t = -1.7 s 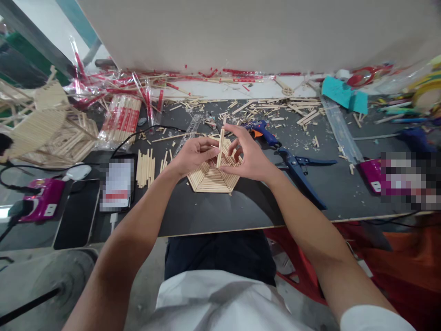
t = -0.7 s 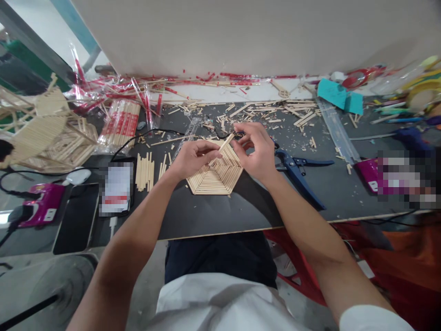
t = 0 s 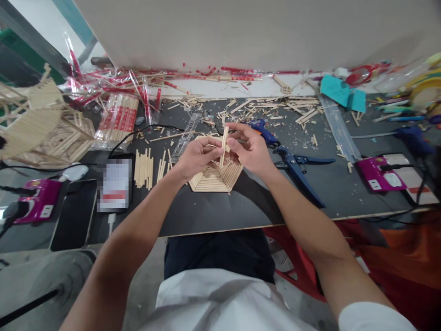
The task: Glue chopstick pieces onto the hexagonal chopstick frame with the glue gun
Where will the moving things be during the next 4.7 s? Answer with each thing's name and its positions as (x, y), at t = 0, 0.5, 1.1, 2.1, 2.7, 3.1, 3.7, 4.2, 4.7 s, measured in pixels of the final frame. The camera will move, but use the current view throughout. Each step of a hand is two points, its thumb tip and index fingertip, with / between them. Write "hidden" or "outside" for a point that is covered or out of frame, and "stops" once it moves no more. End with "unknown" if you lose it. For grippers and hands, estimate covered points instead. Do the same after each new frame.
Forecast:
glued strip of chopstick pieces: (224, 146) (248, 141) (248, 143) (249, 142) (231, 134) (219, 148) (225, 149) stops
left hand: (226, 151)/(223, 150) (228, 152)/(231, 149) (246, 135)/(257, 131) (250, 136)/(253, 137) (231, 129)/(233, 123) (208, 153)/(205, 152) (205, 157)/(217, 152) (215, 156)/(220, 162) (211, 153)/(218, 148)
right hand: (228, 140)/(224, 127) (252, 136)/(256, 131) (251, 136)/(253, 136) (252, 140)/(254, 133) (237, 148)/(233, 148) (229, 146)/(233, 146) (232, 149)/(233, 145) (235, 145)/(235, 143) (232, 152)/(234, 146)

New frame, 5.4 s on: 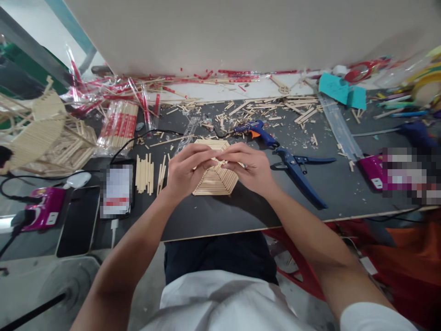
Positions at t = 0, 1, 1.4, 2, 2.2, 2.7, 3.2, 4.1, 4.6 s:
glued strip of chopstick pieces: (218, 161) (214, 154) (226, 144) (210, 126) (192, 118) (221, 149) (211, 154) (184, 142) (209, 168)
left hand: (217, 160)/(221, 154) (205, 147)/(203, 146) (207, 155)/(206, 155) (207, 149)/(206, 152) (199, 139)/(199, 144) (220, 167)/(218, 168) (215, 151)/(209, 161) (187, 132)/(187, 142) (216, 157)/(212, 159)
right hand: (221, 165)/(216, 163) (221, 157)/(222, 155) (232, 142)/(234, 143) (261, 127)/(258, 128) (260, 133)/(258, 129) (215, 158)/(220, 161) (213, 162)/(225, 171) (240, 137)/(242, 149) (211, 171)/(211, 160)

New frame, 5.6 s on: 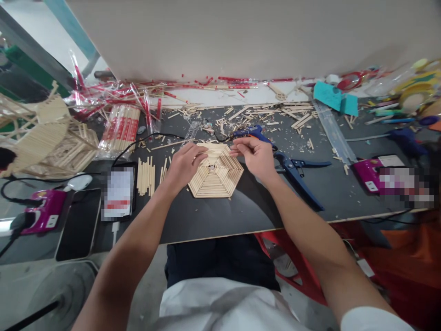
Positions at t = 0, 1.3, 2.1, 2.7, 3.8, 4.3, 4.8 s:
glued strip of chopstick pieces: (219, 151) (226, 160) (226, 160) (226, 160) hidden hidden hidden
pair of short chopstick pieces: hidden (162, 178) (163, 156) (202, 141) (229, 152) stops
left hand: (205, 154)/(207, 152) (163, 173)/(155, 171) (168, 158)/(159, 169) (203, 148)/(202, 152) (174, 179)/(165, 189) (170, 191)/(159, 198) (169, 195)/(162, 205)
right hand: (235, 143)/(232, 143) (236, 150)/(232, 147) (236, 151)/(238, 150) (236, 145)/(236, 159) (229, 143)/(229, 148) (229, 141)/(225, 143) (228, 142)/(225, 143)

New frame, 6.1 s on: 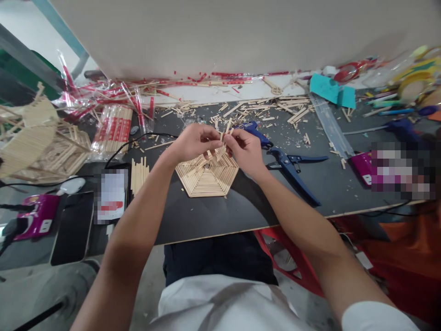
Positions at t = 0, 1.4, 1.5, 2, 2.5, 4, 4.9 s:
pair of short chopstick pieces: (220, 143) (209, 145) (208, 149) (211, 159) (208, 159) (215, 146) (216, 153)
single short chopstick piece: (227, 131) (232, 146) (240, 154) hidden hidden hidden hidden
left hand: (223, 145)/(220, 147) (214, 140)/(210, 146) (212, 140)/(208, 146) (218, 148)/(212, 153) (210, 146)/(208, 153) (222, 167)/(219, 140) (225, 177)/(218, 140)
right hand: (224, 136)/(226, 143) (226, 150)/(227, 143) (234, 154)/(234, 149) (216, 176)/(210, 139) (216, 185)/(209, 153) (216, 164)/(213, 136) (213, 154)/(213, 148)

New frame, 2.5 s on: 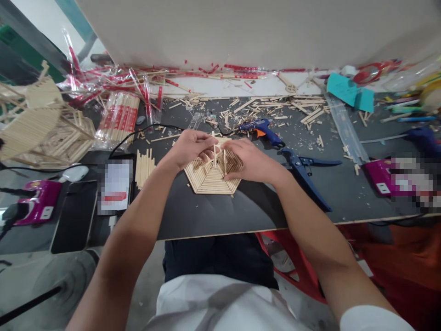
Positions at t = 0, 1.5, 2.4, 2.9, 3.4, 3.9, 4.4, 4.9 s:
pair of short chopstick pieces: (216, 154) (227, 142) (227, 148) (222, 142) (214, 135) (216, 136) stops
blue hot glue gun: (263, 128) (263, 128) (263, 128) (263, 128) (263, 128) (261, 128) (262, 116) (249, 126)
left hand: (219, 141)/(217, 148) (233, 164)/(231, 135) (235, 174)/(230, 135) (229, 162)/(213, 129) (225, 155)/(207, 123) (225, 158)/(212, 117) stops
right hand: (223, 182)/(218, 148) (227, 161)/(224, 131) (225, 149)/(224, 144) (239, 214)/(227, 200) (267, 136)/(256, 117) (256, 138)/(268, 131) (248, 133)/(258, 124) (245, 139)/(253, 136)

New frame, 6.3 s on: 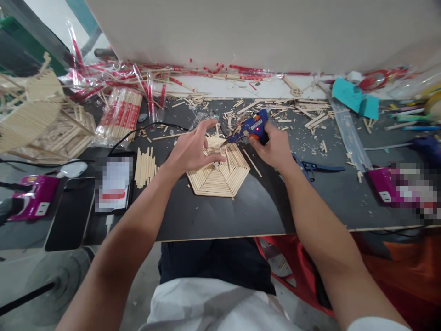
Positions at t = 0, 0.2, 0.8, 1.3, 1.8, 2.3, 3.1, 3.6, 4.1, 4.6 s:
blue hot glue gun: (254, 126) (255, 125) (256, 123) (258, 121) (259, 120) (261, 118) (266, 117) (270, 126) stops
right hand: (249, 139)/(254, 136) (249, 138)/(255, 137) (252, 136)/(256, 134) (251, 134)/(256, 129) (253, 133)/(257, 130) (252, 131)/(257, 129) (252, 130)/(262, 129) (244, 144)/(250, 129) (229, 181)/(222, 157) (235, 177)/(222, 157)

